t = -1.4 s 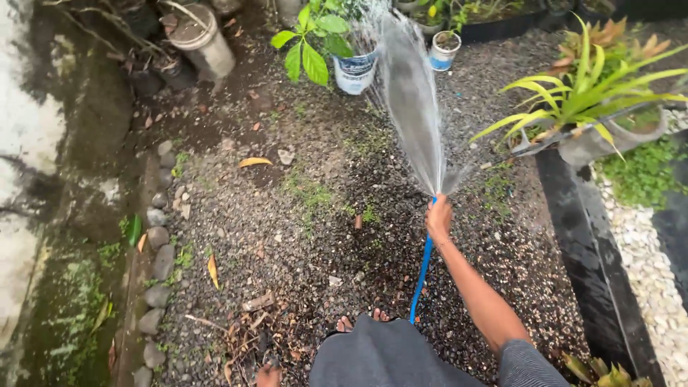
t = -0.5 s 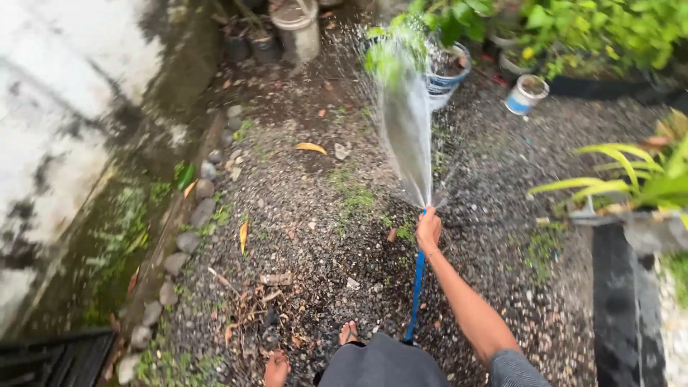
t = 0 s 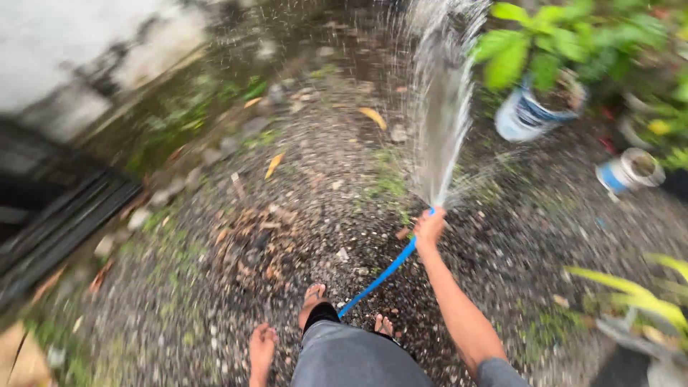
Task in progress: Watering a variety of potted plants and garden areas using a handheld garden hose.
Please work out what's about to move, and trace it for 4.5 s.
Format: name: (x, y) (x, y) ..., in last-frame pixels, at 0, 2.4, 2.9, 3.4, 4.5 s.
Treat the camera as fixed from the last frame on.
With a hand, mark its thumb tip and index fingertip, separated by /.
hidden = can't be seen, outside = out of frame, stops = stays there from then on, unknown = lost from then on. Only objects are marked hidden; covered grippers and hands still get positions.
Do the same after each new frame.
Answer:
blue garden hose: (387, 272) (289, 364) (342, 277) (392, 196) (471, 199)
left hand: (275, 331)/(270, 322) (303, 363)/(306, 376) unknown

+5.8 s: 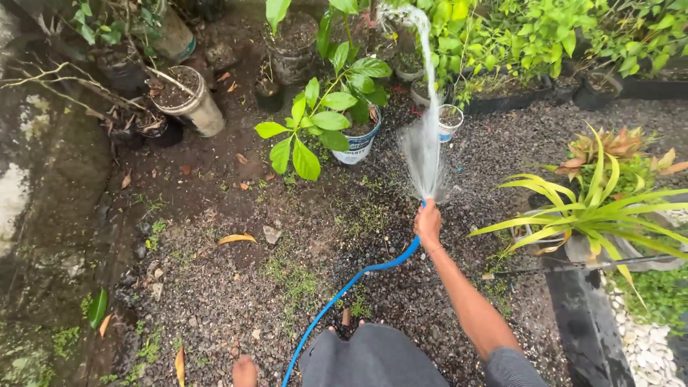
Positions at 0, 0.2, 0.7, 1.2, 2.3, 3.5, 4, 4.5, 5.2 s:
blue garden hose: (371, 269) (366, 266) (363, 274) (359, 271) (360, 275) (374, 280) (374, 282) (385, 291) (391, 308)
left hand: (240, 343)/(260, 359) (240, 337)/(241, 339) (251, 376)/(262, 383) (251, 361)/(254, 359) (258, 356)/(262, 357) (260, 342)/(263, 345) (266, 340)/(271, 341) (273, 319)/(279, 318) (275, 314)/(279, 317)
right hand: (428, 198)/(420, 212) (426, 201)/(417, 214) (420, 204)/(413, 218) (419, 204)/(409, 218) (416, 208)/(405, 221) (447, 228)/(432, 240) (444, 239)/(428, 250) (456, 256)/(442, 266) (459, 278)/(445, 291)

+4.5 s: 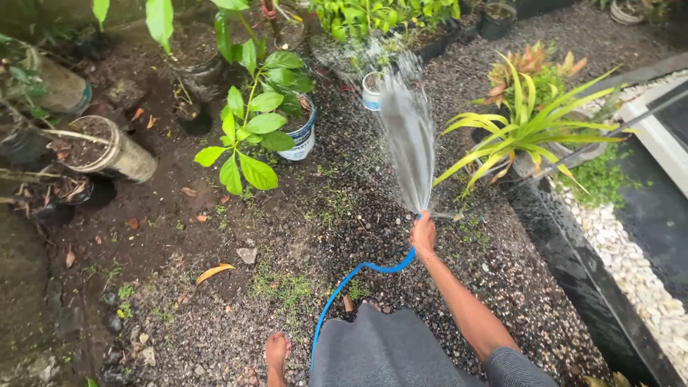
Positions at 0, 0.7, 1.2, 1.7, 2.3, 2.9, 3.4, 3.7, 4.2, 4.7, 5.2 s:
blue garden hose: (373, 267) (384, 280) (408, 279) (431, 286) (396, 279) (381, 278) (400, 282) (405, 284) (406, 283) (405, 274) (403, 266)
left hand: (280, 335)/(285, 332) (280, 330)/(285, 331) (286, 313)/(289, 319) (299, 283)/(303, 295) (278, 243)/(274, 248) (267, 251)/(268, 252) (282, 248)/(285, 248) (289, 247)/(288, 251) (292, 243)/(292, 245) (287, 245)/(287, 248) (281, 252)/(284, 253)
right hand: (425, 211)/(416, 225) (434, 229)/(426, 246) (481, 245)/(466, 253) (498, 257)/(483, 265) (464, 266)/(447, 272) (455, 267)/(436, 274) (480, 268)/(460, 270) (486, 270)/(467, 274) (484, 266)/(465, 267) (480, 249)/(462, 253) (474, 238)/(458, 242)

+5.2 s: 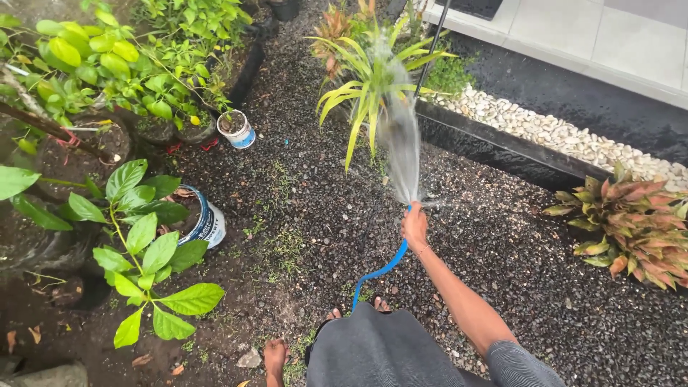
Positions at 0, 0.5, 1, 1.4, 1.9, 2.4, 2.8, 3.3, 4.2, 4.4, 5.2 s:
blue garden hose: (386, 269) (382, 267) (386, 268) (398, 273) (406, 276) (386, 271) (364, 266) (331, 276) (310, 244) (323, 213) (252, 128)
left hand: (280, 341)/(283, 338) (279, 344)/(282, 341) (278, 337)/(275, 340) (283, 324)/(286, 325) (287, 312)/(288, 314) (283, 347)/(285, 350) (296, 384)/(296, 382) outside (279, 338)/(282, 344) (332, 259)/(314, 250) (267, 168)/(261, 162)
right hand: (416, 203)/(407, 216) (408, 199)/(401, 213) (417, 201)/(410, 216) (438, 213)/(430, 225) (448, 216)/(440, 229) (412, 200)/(409, 215) (368, 190)/(367, 205) (318, 195)/(321, 212) (291, 169)/(293, 184) (294, 146)/(296, 162) (232, 66)/(231, 80)

